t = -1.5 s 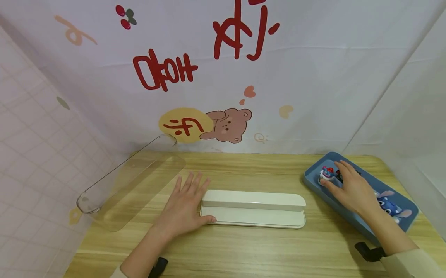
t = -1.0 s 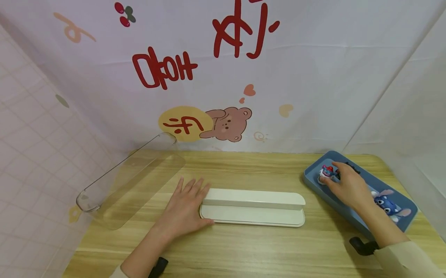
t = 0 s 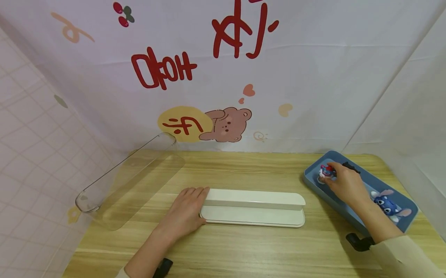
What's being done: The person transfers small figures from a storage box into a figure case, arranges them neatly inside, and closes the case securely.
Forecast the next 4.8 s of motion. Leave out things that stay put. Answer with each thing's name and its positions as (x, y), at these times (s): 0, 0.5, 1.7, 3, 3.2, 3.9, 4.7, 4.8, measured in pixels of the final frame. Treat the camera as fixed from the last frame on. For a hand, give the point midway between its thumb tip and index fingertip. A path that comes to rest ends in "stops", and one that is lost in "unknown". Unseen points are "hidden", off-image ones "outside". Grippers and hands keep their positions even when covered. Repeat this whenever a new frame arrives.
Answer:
small blue and white dessert figure with red cherries: (325, 172) (326, 170) (335, 165) (307, 173) (300, 175) (280, 181) (255, 186) (252, 187)
right hand: (327, 173) (330, 171) (340, 165) (310, 176) (304, 177) (282, 182) (256, 189) (253, 190)

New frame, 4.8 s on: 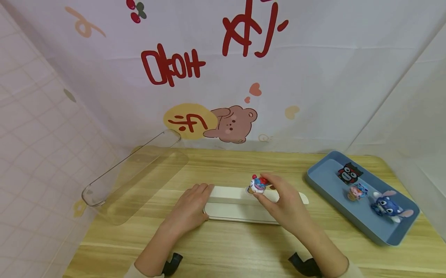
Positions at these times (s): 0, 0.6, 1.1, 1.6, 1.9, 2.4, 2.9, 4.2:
small blue and white dessert figure with red cherries: (257, 185) (241, 191) (229, 196) (224, 201) (221, 203) stops
right hand: (258, 188) (241, 194) (228, 199) (222, 204) (220, 205) (218, 207) (217, 204) (238, 190)

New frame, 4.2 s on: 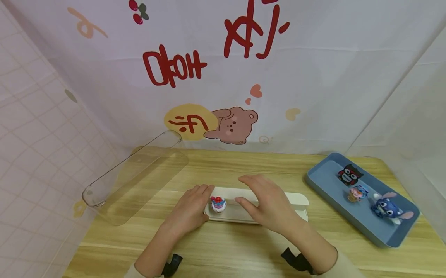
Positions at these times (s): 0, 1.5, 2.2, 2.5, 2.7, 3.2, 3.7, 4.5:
right hand: (239, 191) (365, 185) (394, 198) (395, 203) (394, 204) (389, 207) (391, 208) (399, 202)

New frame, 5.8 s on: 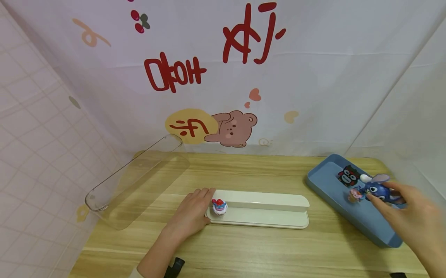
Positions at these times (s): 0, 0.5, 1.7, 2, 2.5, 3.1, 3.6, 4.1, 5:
blue big-eared Stitch figure: (378, 190) (363, 189) (322, 188) (312, 187) (292, 189) (274, 196) (264, 201) (254, 206) (246, 209)
right hand: (380, 193) (363, 192) (323, 192) (312, 191) (293, 192) (273, 199) (264, 205) (254, 210) (245, 214)

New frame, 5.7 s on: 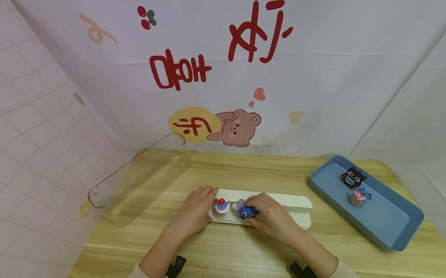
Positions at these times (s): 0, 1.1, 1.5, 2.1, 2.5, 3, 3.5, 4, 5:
small blue and pink ice cream cone figure: (360, 197) (360, 197) (360, 197) (360, 197) (360, 197) (360, 197) (360, 197) (364, 196) (367, 191)
right hand: (246, 215) (254, 206) (278, 194) (333, 177) (354, 176) (362, 185) (363, 194) (363, 195) (366, 191)

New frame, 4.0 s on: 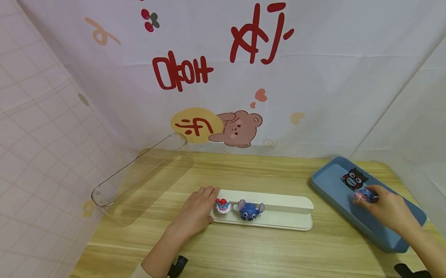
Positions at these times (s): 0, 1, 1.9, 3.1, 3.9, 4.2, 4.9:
small blue and pink ice cream cone figure: (364, 197) (368, 191) (365, 188) (342, 188) (324, 193) (317, 195) (304, 201)
right hand: (365, 197) (368, 192) (364, 189) (341, 190) (323, 197) (316, 197) (306, 203)

